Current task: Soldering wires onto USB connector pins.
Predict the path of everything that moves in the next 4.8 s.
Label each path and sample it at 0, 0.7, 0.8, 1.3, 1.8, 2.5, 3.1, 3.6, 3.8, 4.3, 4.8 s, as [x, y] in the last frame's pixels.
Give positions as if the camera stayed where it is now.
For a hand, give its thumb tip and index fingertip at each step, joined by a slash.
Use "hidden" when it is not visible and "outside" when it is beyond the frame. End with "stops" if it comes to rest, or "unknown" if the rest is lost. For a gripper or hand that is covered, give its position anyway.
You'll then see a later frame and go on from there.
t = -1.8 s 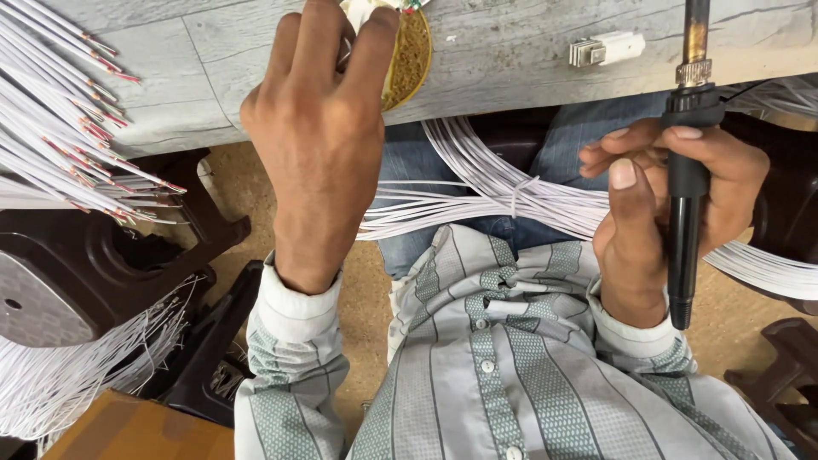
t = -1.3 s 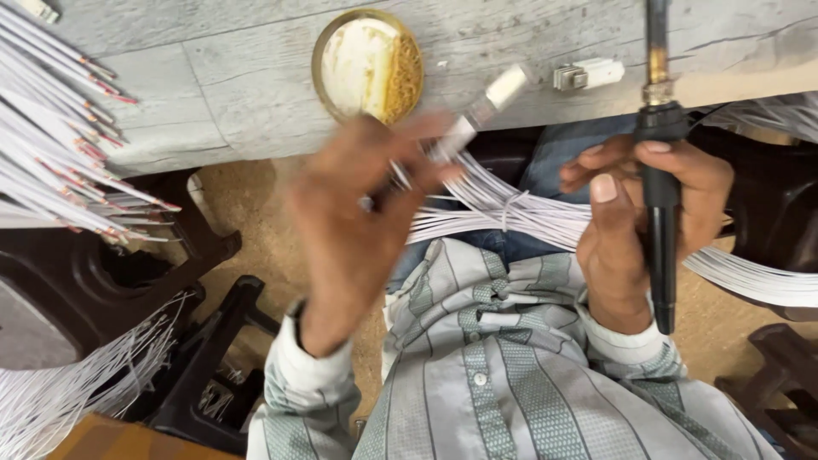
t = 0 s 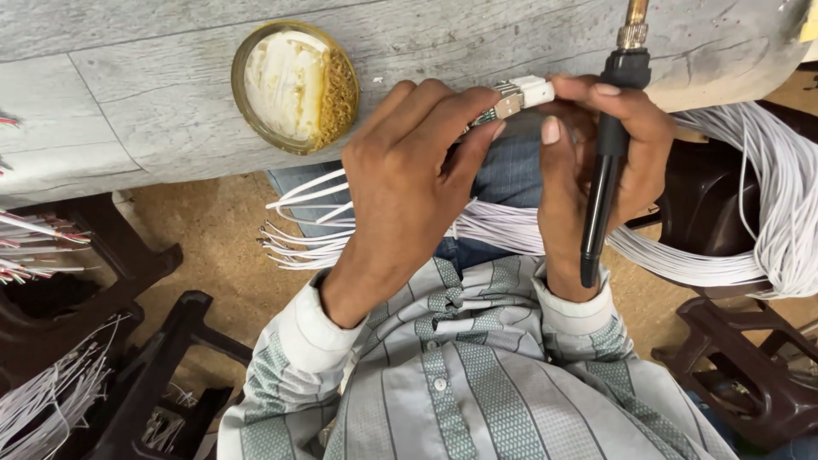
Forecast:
black soldering iron: [620, 102] [719, 65] [714, 64] [700, 100] [581, 227] [565, 232] [567, 237] [565, 242] [562, 240] [562, 225] [553, 228]
left hand: [498, 126]/[490, 95] [465, 138]/[469, 109] [467, 143]/[460, 117] [468, 139]/[459, 123] [474, 140]/[466, 120] [471, 139]/[462, 122] [468, 142]/[463, 118] [467, 143]/[462, 119] [468, 139]/[462, 122] [471, 135]/[463, 127] [480, 135]/[462, 129]
right hand: [553, 120]/[601, 100] [723, 43]/[737, 14] [718, 40]/[731, 14] [687, 112]/[717, 79] [565, 223]/[600, 189] [543, 228]/[588, 200] [546, 240]/[596, 207] [548, 247]/[593, 214] [543, 243]/[587, 211] [563, 239]/[593, 200] [550, 236]/[580, 209]

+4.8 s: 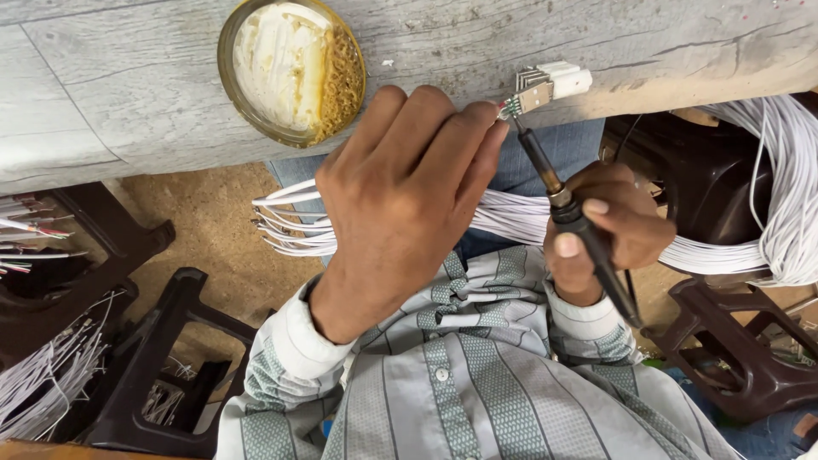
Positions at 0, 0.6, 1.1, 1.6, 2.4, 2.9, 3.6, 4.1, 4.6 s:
black soldering iron: [574, 222] [574, 230] [586, 227] [682, 193] [612, 180] [601, 184] [680, 108] [632, 78] [658, 224]
white cable with USB connector: [511, 107] [517, 107] [516, 107] [491, 144] [480, 247] [471, 272] hidden hidden hidden
white cable with USB connector: hidden hidden hidden [526, 209] [517, 226] [510, 250] [495, 106] [500, 102] [511, 103]
left hand: [505, 121]/[485, 114] [491, 126]/[494, 108] [495, 127]/[492, 107] [486, 190]/[509, 161] [468, 250]/[496, 215] [459, 266]/[493, 249] [507, 112]/[496, 93] [516, 109]/[504, 80] [485, 118]/[486, 102]
right hand: [571, 232]/[605, 202] [554, 243]/[607, 219] [577, 240]/[624, 212] [668, 208]/[706, 190] [545, 221]/[623, 184] [539, 225]/[610, 199] [593, 122]/[692, 90] [578, 104]/[635, 67] [645, 204]/[677, 187]

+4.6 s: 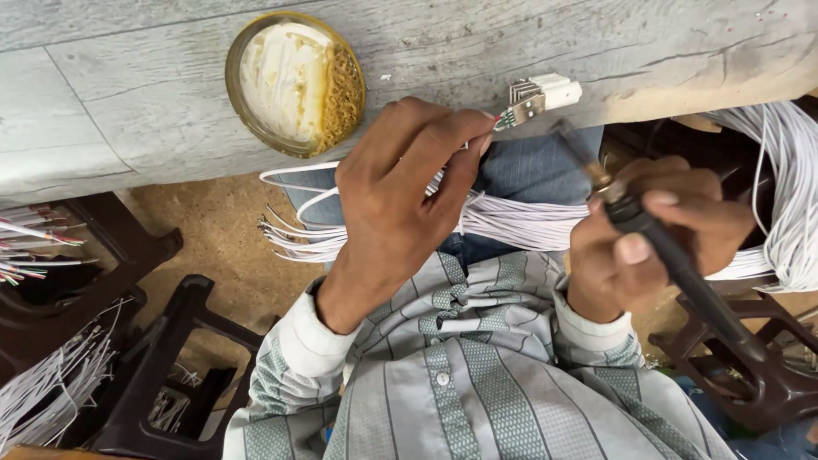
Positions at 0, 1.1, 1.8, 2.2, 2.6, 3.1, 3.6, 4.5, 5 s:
black soldering iron: [649, 233] [628, 243] [642, 236] [643, 232] [676, 221] [805, 42] [794, 37] [593, 239] [590, 238]
right hand: [637, 213]/[667, 197] [610, 239]/[612, 227] [650, 238]/[622, 235] [644, 230]/[615, 240] [680, 219]/[679, 199] [792, 18]/[813, 2] [775, 12]/outside [561, 228]/[615, 200] [559, 237]/[614, 203]

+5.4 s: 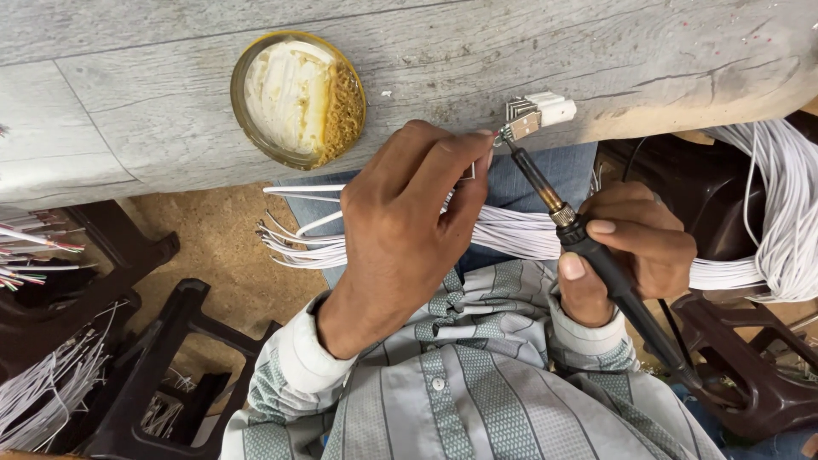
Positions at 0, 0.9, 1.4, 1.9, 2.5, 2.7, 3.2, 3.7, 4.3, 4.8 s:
black soldering iron: [591, 256] [594, 260] [598, 262] [640, 245] [682, 216] [674, 223] [664, 229] [648, 222] [614, 233] [617, 232]
white cable with USB connector: [504, 134] [506, 135] [508, 135] [442, 232] [266, 193] [290, 197] [235, 190] [265, 190] [519, 286] [512, 295]
left hand: [479, 158]/[481, 141] [487, 161]/[489, 140] [484, 161]/[485, 147] [474, 224]/[475, 214] [400, 180]/[381, 167] [283, 180]/[270, 187] [313, 121]/[298, 104] [361, 128]/[368, 94] [511, 295]/[510, 286] [508, 308]/[512, 281]
right hand: [565, 260]/[618, 225] [568, 262]/[615, 231] [578, 267]/[628, 237] [632, 259]/[664, 224] [663, 236]/[705, 220] [657, 239]/[701, 225] [643, 256]/[692, 230] [612, 240]/[658, 227] [546, 278]/[631, 237] [544, 258]/[633, 245]

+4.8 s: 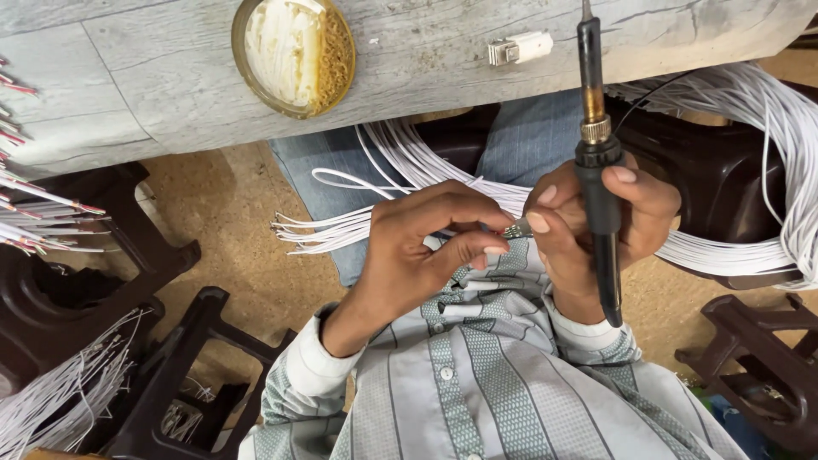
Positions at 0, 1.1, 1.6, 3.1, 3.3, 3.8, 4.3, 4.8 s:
black soldering iron: [598, 164] [637, 147] [634, 156] [614, 159] [602, 160] [612, 153] [596, 152] [587, 167]
white cable with USB connector: hidden [309, 246] [165, 288] [523, 212] [516, 215] [519, 220] [513, 215] [507, 227]
left hand: [501, 245]/[503, 216] [309, 243]/[311, 235] [252, 257]/[228, 248] [510, 227]/[508, 236] [501, 229]/[503, 245] [511, 236]/[504, 227] [506, 229]/[499, 238] [496, 234]/[491, 249]
right hand: [534, 202]/[613, 170] [577, 176]/[652, 150] [591, 191]/[654, 153] [552, 207]/[612, 179] [547, 211]/[604, 182] [549, 210]/[599, 192] [526, 196]/[582, 178] [526, 196]/[574, 190]

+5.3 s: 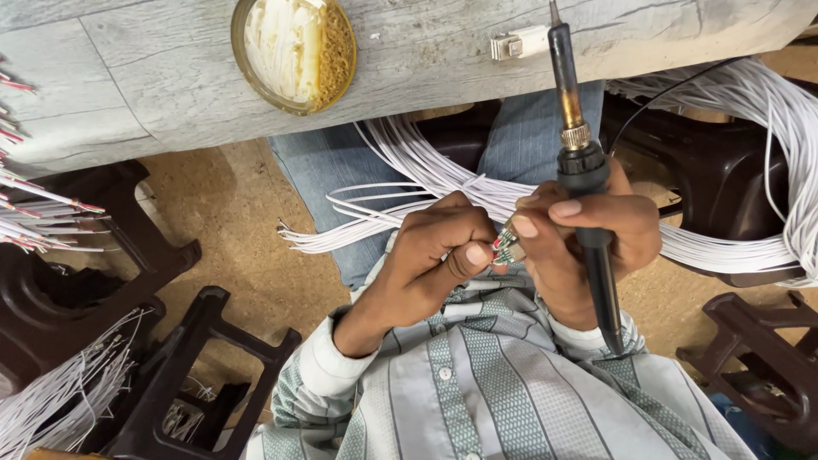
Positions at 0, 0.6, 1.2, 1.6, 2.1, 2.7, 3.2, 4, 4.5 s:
black soldering iron: [584, 176] [592, 184] [580, 184] [574, 186] [674, 166] [685, 154] [725, 244] [638, 146] [659, 140]
white cable with USB connector: [501, 243] [501, 251] [504, 248] [504, 250] [528, 180] [562, 171] [563, 180] [509, 248] [342, 14]
left hand: [490, 252]/[485, 262] [488, 255]/[483, 268] [496, 260]/[481, 270] [496, 259]/[485, 267] [511, 108]/[501, 89] [543, 165]/[545, 147] [329, 150]/[319, 150] [460, 246]/[482, 219] [271, 51]/[309, 5]
right hand: [520, 215]/[572, 202] [521, 221]/[581, 214] [518, 218]/[570, 207] [521, 217]/[562, 209] [586, 163]/[641, 180] [611, 140]/[654, 155] [688, 161]/[710, 181] [602, 218]/[641, 185] [607, 185]/[647, 175]

